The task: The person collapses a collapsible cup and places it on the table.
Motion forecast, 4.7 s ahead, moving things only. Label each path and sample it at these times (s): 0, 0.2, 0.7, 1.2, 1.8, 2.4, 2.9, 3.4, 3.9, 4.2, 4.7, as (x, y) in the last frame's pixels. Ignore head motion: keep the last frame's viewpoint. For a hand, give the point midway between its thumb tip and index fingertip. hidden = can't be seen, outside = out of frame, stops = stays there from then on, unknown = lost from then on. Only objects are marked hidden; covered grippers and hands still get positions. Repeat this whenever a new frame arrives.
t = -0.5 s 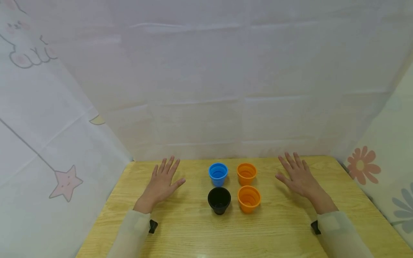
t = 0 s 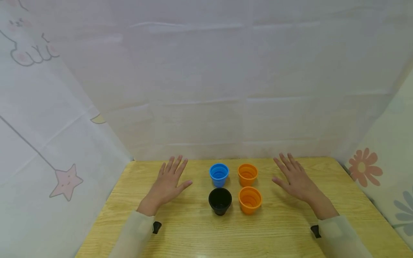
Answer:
left hand: (183, 171) (187, 172) (196, 176) (205, 181) (217, 190) (228, 197) (235, 202) (239, 207) (241, 209) (239, 207) (236, 198)
right hand: (269, 169) (267, 169) (262, 173) (260, 178) (257, 187) (251, 193) (247, 198) (249, 201) (251, 202) (250, 201) (246, 195)

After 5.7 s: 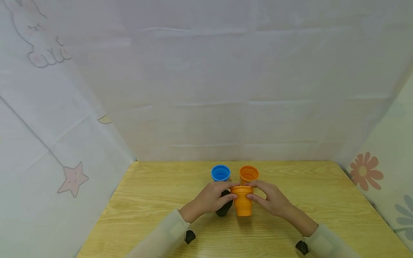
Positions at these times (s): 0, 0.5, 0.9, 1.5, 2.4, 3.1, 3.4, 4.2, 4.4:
orange collapsible cup: (243, 201) (243, 197) (241, 197) (241, 194) (241, 190) (240, 190) (240, 189) (239, 193) (239, 194)
left hand: (233, 191) (234, 190) (232, 188) (231, 185) (230, 184) (230, 184) (229, 183) (231, 190) (231, 190)
right hand: (241, 192) (242, 191) (241, 190) (241, 187) (241, 184) (240, 184) (240, 184) (239, 187) (238, 189)

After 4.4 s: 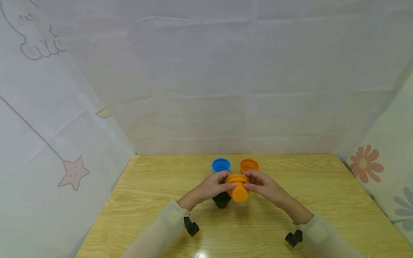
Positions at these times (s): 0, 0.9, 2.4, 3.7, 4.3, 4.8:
orange collapsible cup: (238, 188) (239, 187) (239, 184) (239, 180) stops
left hand: (231, 184) (230, 180) (232, 178) (231, 175) (229, 175) (231, 178)
right hand: (238, 182) (237, 183) (236, 179) (237, 176) stops

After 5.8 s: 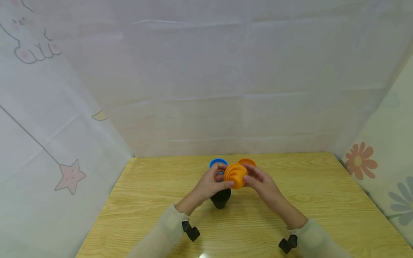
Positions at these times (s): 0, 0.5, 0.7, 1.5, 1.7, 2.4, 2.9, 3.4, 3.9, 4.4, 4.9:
orange collapsible cup: (236, 176) (235, 180) (236, 180) (237, 182) (237, 183) (237, 185) (239, 184) stops

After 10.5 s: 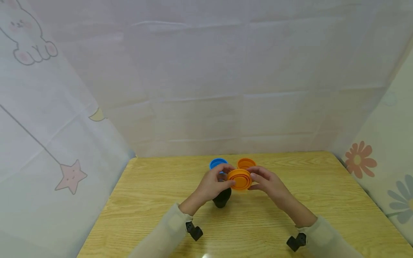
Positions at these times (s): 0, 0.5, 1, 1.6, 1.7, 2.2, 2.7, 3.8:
orange collapsible cup: (239, 180) (240, 179) (244, 184) (248, 181) (249, 181) (251, 182) (256, 184) (261, 191)
left hand: (231, 176) (231, 178) (235, 186) (233, 176) (234, 176) (238, 178) (244, 179) (249, 186)
right hand: (243, 174) (243, 173) (242, 177) (247, 174) (247, 173) (250, 173) (255, 175) (259, 183)

